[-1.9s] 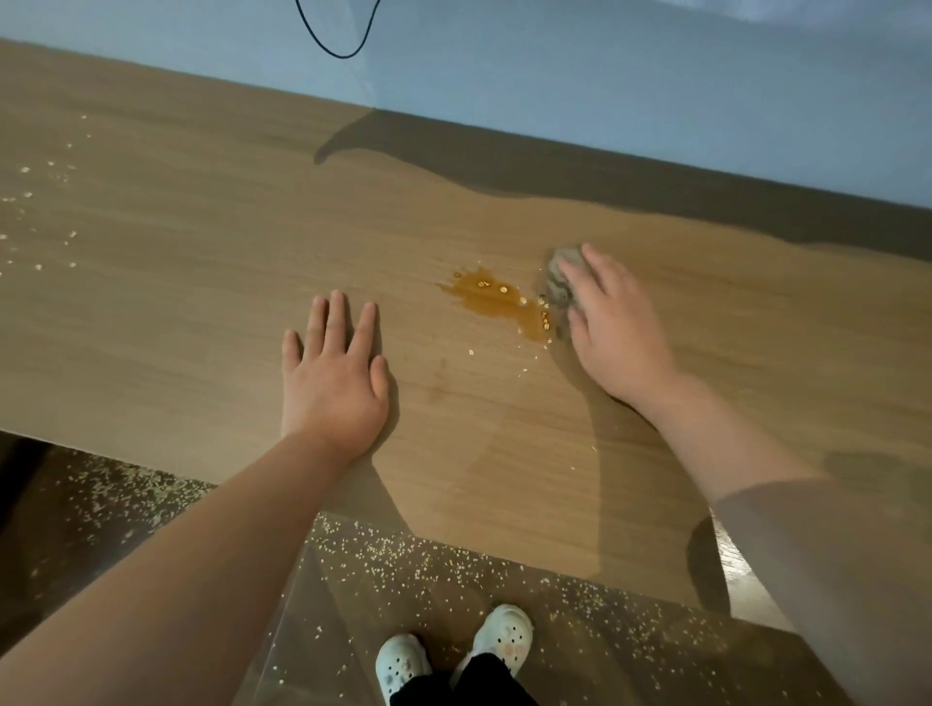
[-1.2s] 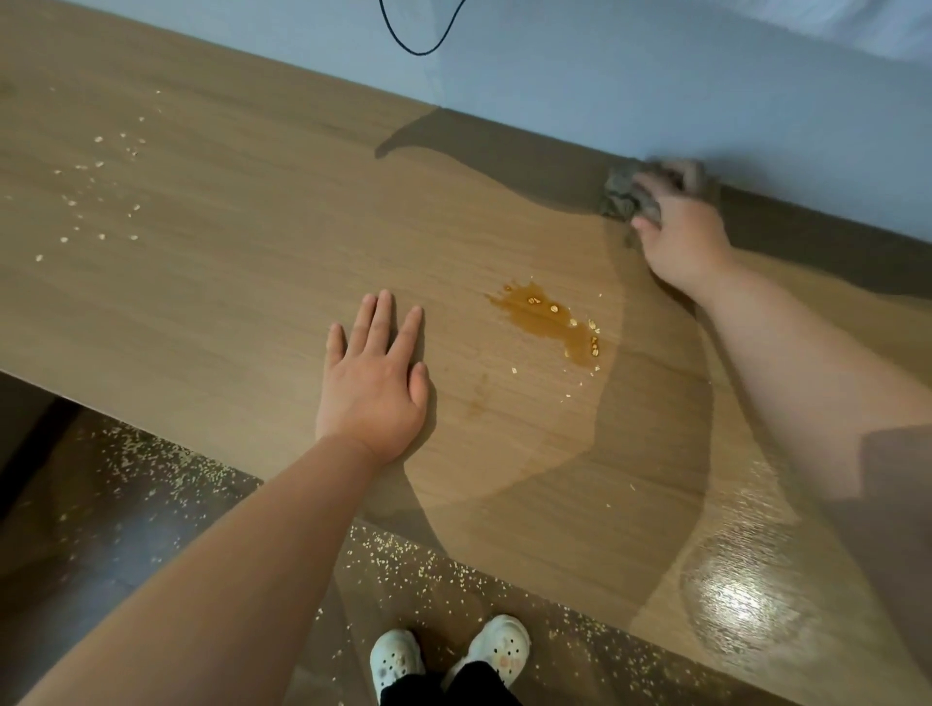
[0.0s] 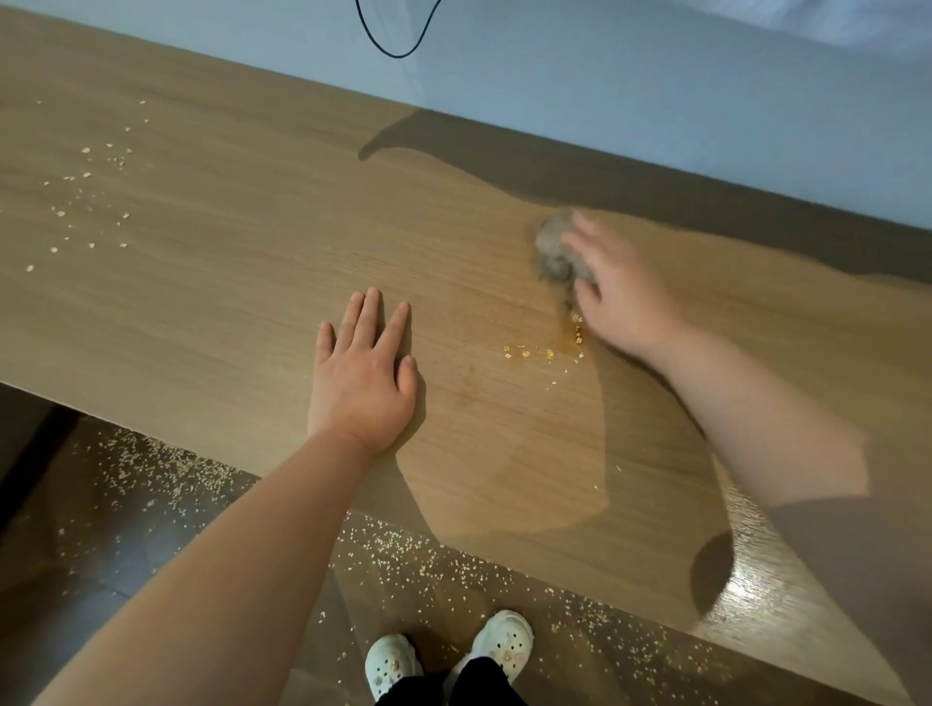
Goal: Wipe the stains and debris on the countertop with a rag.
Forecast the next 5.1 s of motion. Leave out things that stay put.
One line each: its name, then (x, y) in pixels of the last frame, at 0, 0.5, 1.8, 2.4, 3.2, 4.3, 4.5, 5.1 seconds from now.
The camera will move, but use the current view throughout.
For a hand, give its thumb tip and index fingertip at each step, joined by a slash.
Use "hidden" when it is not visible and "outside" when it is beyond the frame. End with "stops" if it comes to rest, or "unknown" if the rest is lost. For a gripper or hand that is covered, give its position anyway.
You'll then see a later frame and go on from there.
gray rag: (562, 252) (600, 264) (642, 325) (620, 392) (575, 423) (487, 334) (592, 319) (647, 414)
left hand: (405, 355)/(398, 301) (404, 355)/(398, 300) (403, 349)/(397, 295) (401, 350)/(397, 297) (405, 352)/(400, 296) (333, 373)/(349, 316) stops
right hand: (582, 279)/(562, 233) (624, 293)/(607, 238) (629, 375)/(661, 313) (606, 429)/(621, 372) (549, 443)/(585, 396) (465, 351)/(491, 308) (577, 328)/(603, 297) (629, 419)/(659, 389)

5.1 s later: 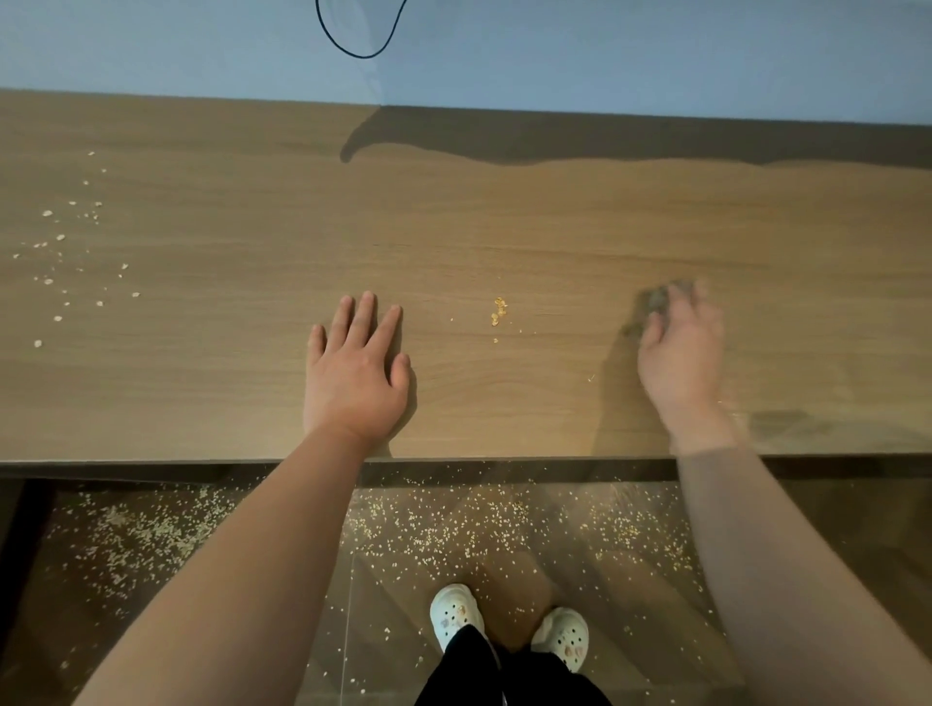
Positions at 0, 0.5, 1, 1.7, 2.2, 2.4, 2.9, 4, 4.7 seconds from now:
gray rag: (664, 307) (540, 382) (513, 398) (478, 375) (509, 251) (456, 342) (549, 336) (600, 288) (528, 308)
right hand: (654, 314)/(665, 286) (528, 390)/(532, 344) (499, 430)/(488, 383) (482, 404)/(446, 369) (496, 260)/(496, 227) (452, 365)/(422, 331) (544, 357)/(531, 307) (583, 317)/(584, 278) (516, 329)/(518, 288)

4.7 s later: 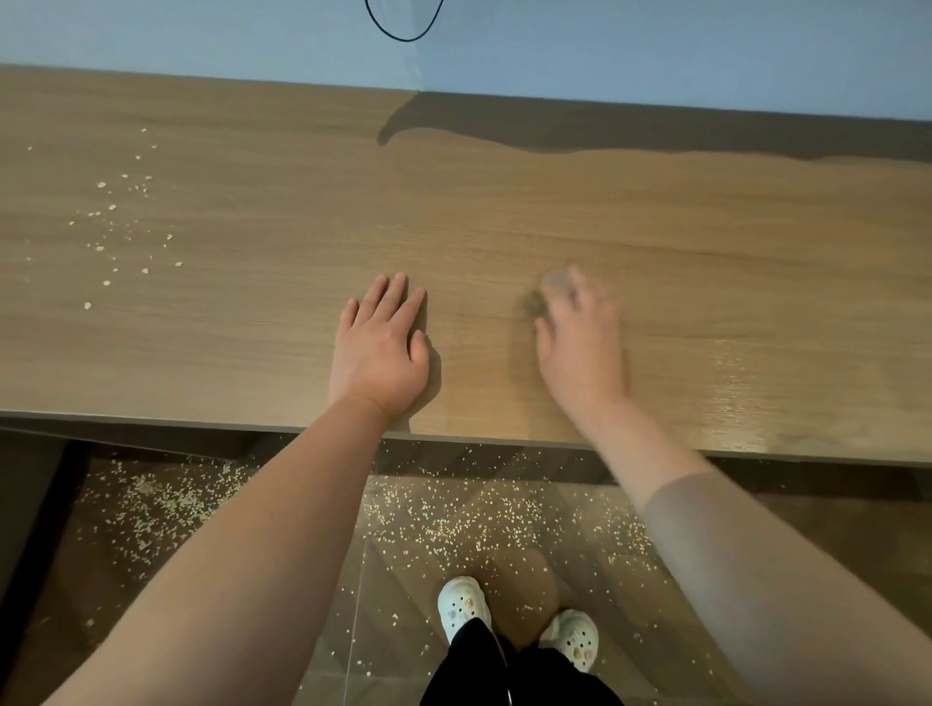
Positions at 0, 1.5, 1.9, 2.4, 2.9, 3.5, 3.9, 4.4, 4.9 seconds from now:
gray rag: (556, 294) (582, 325) (651, 308) (641, 349) (572, 298) (504, 242) (521, 191) (505, 123) (492, 111)
left hand: (416, 330)/(415, 285) (416, 331)/(417, 283) (415, 330)/(416, 284) (415, 331)/(416, 283) (419, 328)/(414, 275) (350, 269)/(340, 230) (391, 263)/(376, 222) (364, 258)/(336, 222) (359, 259)/(332, 224)
right hand: (543, 314)/(547, 274) (565, 341)/(602, 266) (639, 307)/(670, 273) (619, 363)/(637, 307) (566, 316)/(589, 264) (486, 256)/(519, 212) (509, 200)/(539, 165) (482, 140)/(499, 114) (474, 128)/(494, 98)

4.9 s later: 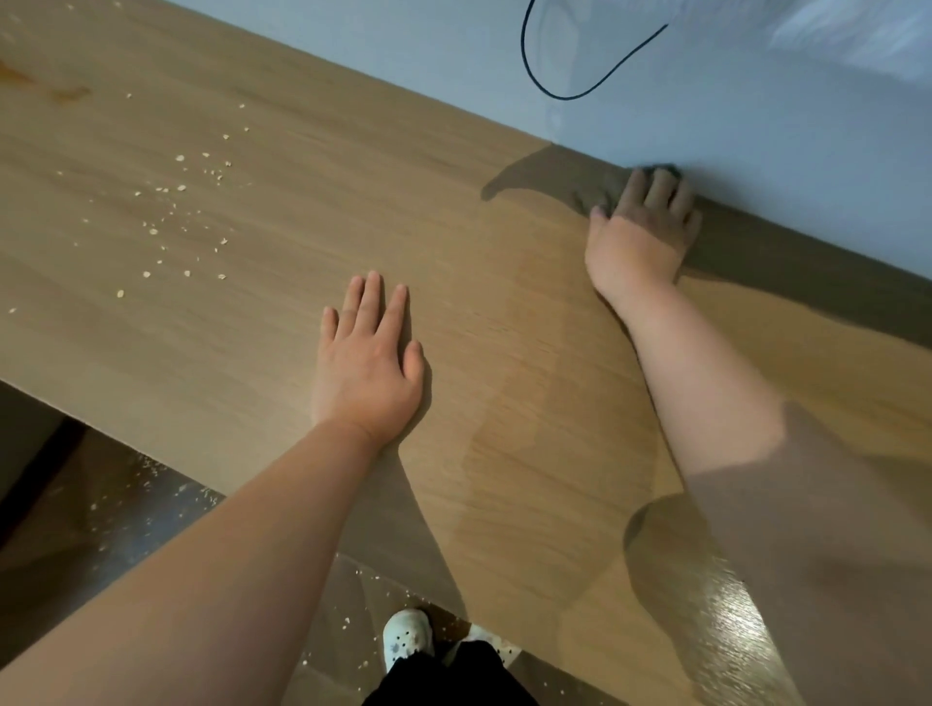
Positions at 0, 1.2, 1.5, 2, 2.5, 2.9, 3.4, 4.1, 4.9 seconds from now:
gray rag: (629, 195) (478, 367) (567, 309) (514, 380) (414, 424) (498, 500) (482, 327) (367, 332) (352, 304)
left hand: (410, 335)/(396, 280) (406, 336)/(395, 277) (412, 338)/(395, 277) (386, 372)/(403, 313) (258, 408)/(309, 349) (250, 409)/(305, 347) (240, 371)/(265, 306) (240, 378)/(266, 309) (243, 381)/(268, 315)
right hand: (600, 209)/(639, 178) (472, 401)/(482, 340) (554, 328)/(595, 287) (489, 400)/(510, 345) (378, 442)/(416, 399) (469, 509)/(539, 480) (447, 342)/(493, 308) (370, 356)/(360, 303) (341, 333)/(358, 275)

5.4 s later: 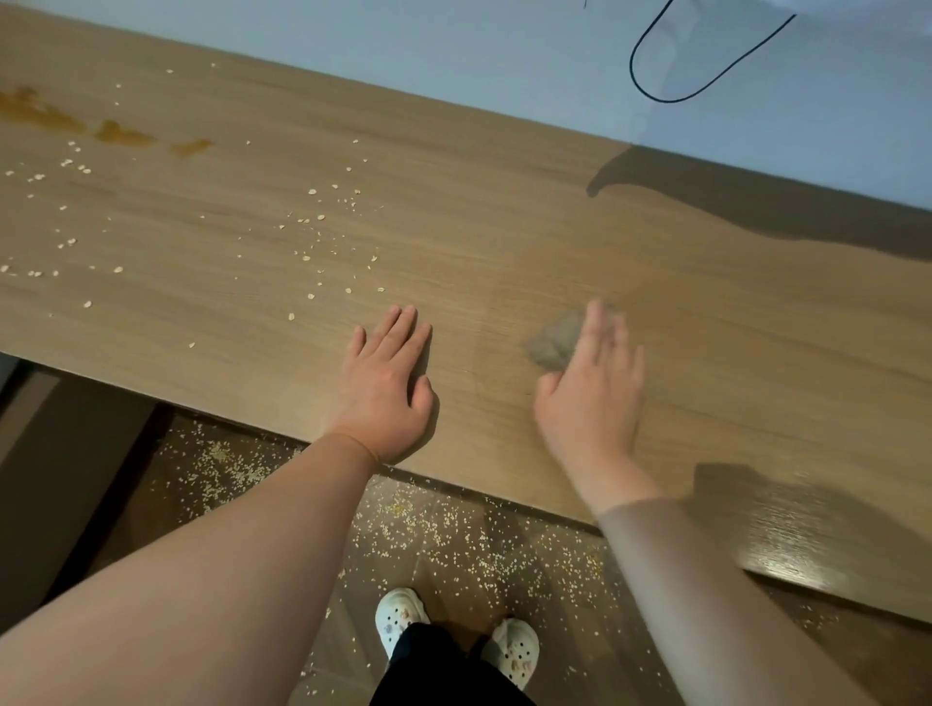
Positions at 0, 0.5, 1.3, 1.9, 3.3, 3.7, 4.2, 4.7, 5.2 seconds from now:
gray rag: (566, 339) (529, 361) (586, 369) (434, 377) (416, 300) (525, 269) (480, 234) (503, 189) (449, 170)
left hand: (426, 373)/(425, 317) (433, 372)/(424, 317) (429, 370)/(426, 311) (281, 327)/(261, 269) (294, 339)/(268, 278) (293, 339)/(267, 277) (316, 314)/(264, 277) stops
right hand: (558, 368)/(598, 301) (507, 381)/(537, 333) (561, 384)/(595, 347) (414, 402)/(436, 356) (400, 318)/(427, 277) (507, 283)/(539, 257) (473, 252)/(481, 215) (500, 208)/(507, 176) (451, 186)/(460, 144)

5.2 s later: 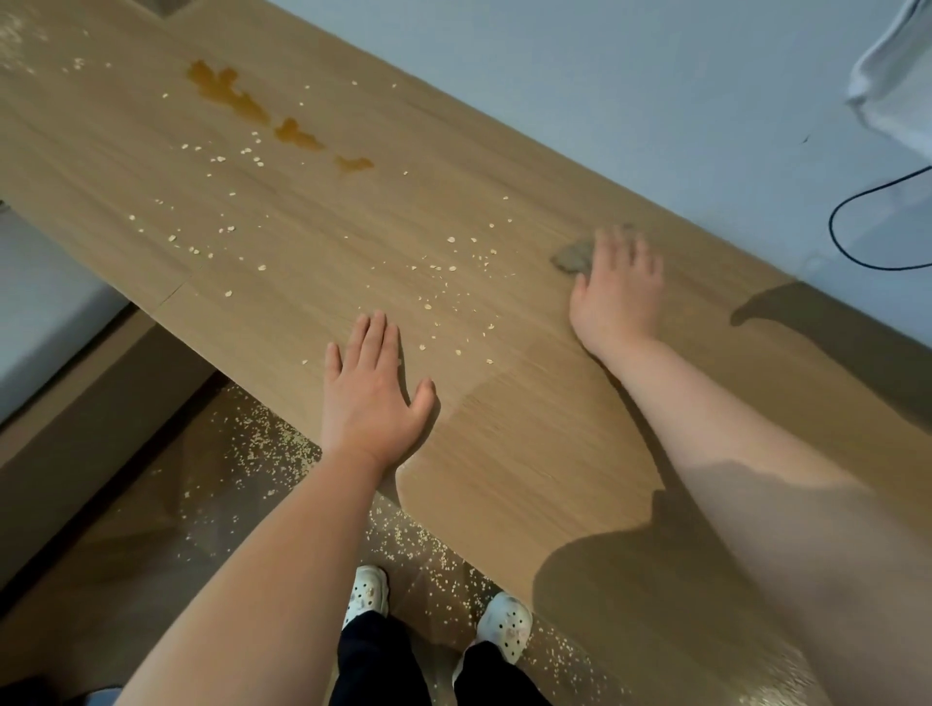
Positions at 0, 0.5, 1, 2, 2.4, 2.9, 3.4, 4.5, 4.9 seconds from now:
gray rag: (590, 253) (541, 265) (591, 262) (547, 212) (579, 254) (548, 350) (551, 398) (552, 318) (532, 312)
left hand: (427, 372)/(386, 316) (428, 370)/(389, 315) (426, 368)/(388, 313) (425, 370)/(388, 313) (424, 371)/(388, 314) (427, 374)/(386, 315) (406, 362)/(379, 303) (317, 333)/(338, 277) (319, 333)/(338, 277)
right hand: (588, 271)/(610, 230) (545, 289)/(544, 253) (598, 275)/(605, 234) (555, 204)/(559, 181) (589, 256)/(595, 231) (557, 362)/(553, 322) (560, 419)/(553, 367) (515, 327)/(557, 300) (504, 323)/(544, 291)

